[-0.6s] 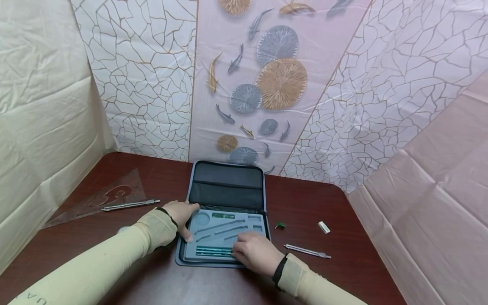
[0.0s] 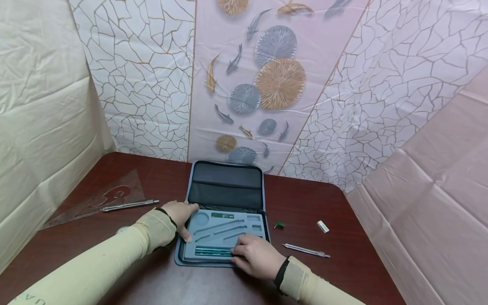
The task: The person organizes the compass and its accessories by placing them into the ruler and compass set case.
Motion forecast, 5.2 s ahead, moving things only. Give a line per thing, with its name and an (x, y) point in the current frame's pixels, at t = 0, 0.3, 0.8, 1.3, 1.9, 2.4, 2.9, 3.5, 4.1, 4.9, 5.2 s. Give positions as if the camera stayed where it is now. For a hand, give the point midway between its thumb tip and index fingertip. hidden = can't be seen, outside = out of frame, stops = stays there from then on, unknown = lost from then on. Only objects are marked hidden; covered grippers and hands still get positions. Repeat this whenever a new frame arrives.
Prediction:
white eraser: (323, 226) (323, 226) (323, 226) (322, 225) (322, 225) (323, 225) (322, 225) (320, 226) (320, 224) (285, 213) (275, 212)
right hand: (236, 256) (237, 254) (267, 222) (308, 214) (323, 223) (323, 223) (323, 225) (324, 225) (323, 222) (287, 213) (278, 212)

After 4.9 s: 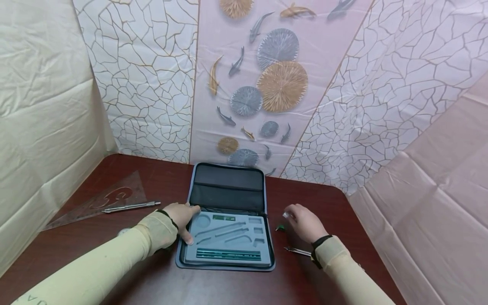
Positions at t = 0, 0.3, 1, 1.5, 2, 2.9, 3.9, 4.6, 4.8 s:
white eraser: (287, 215) (277, 215) (259, 217) (253, 219) stops
right hand: (289, 215) (279, 214) (262, 217) (257, 218) (256, 219) (257, 221) (261, 224) (288, 223) (294, 225)

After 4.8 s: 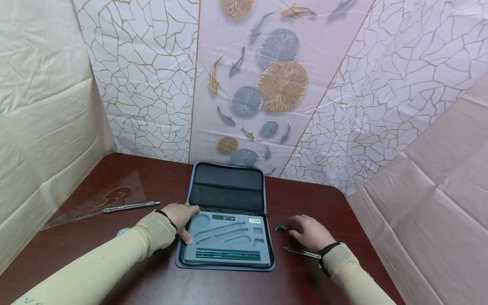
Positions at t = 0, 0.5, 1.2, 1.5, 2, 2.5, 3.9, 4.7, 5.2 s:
small green compass attachment: (281, 228) (281, 228) (281, 227) (281, 227) (281, 228) (281, 227) (259, 237) (257, 241) (256, 242)
right hand: (294, 225) (290, 226) (287, 226) (287, 227) (286, 227) (286, 227) (266, 235) (264, 240) (265, 240)

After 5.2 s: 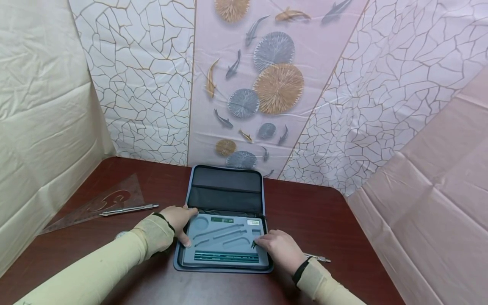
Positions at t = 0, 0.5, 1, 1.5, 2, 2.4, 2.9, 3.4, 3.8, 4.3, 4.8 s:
silver compass: (316, 258) (316, 258) (316, 258) (316, 258) (316, 258) (316, 258) (316, 258) (306, 251) (304, 250) (303, 252) (300, 253)
right hand: (264, 242) (263, 242) (263, 243) (264, 242) (279, 238) (301, 247) (311, 255) stops

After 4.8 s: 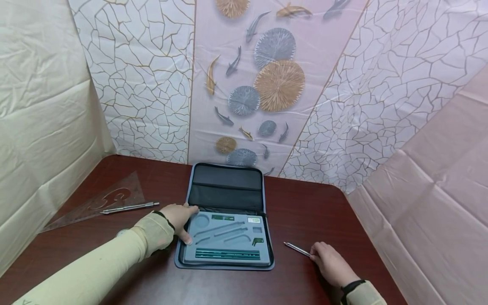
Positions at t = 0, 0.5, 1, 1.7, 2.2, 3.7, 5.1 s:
silver compass: (303, 252) (304, 250) (294, 234) (235, 224) (217, 229) (213, 231) (219, 229)
right hand: (315, 255) (314, 254) (303, 238) (248, 223) (233, 223) (228, 223) (255, 215)

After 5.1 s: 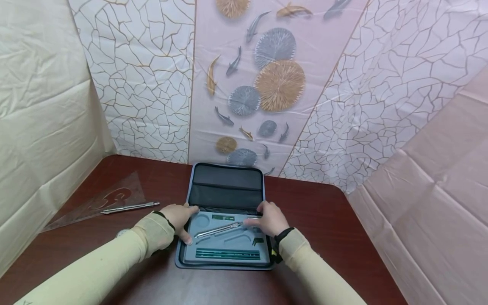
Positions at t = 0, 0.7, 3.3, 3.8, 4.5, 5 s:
silver mechanical pencil: (130, 208) (130, 208) hidden hidden (160, 207) (193, 219)
right hand: (256, 215) (271, 220) stops

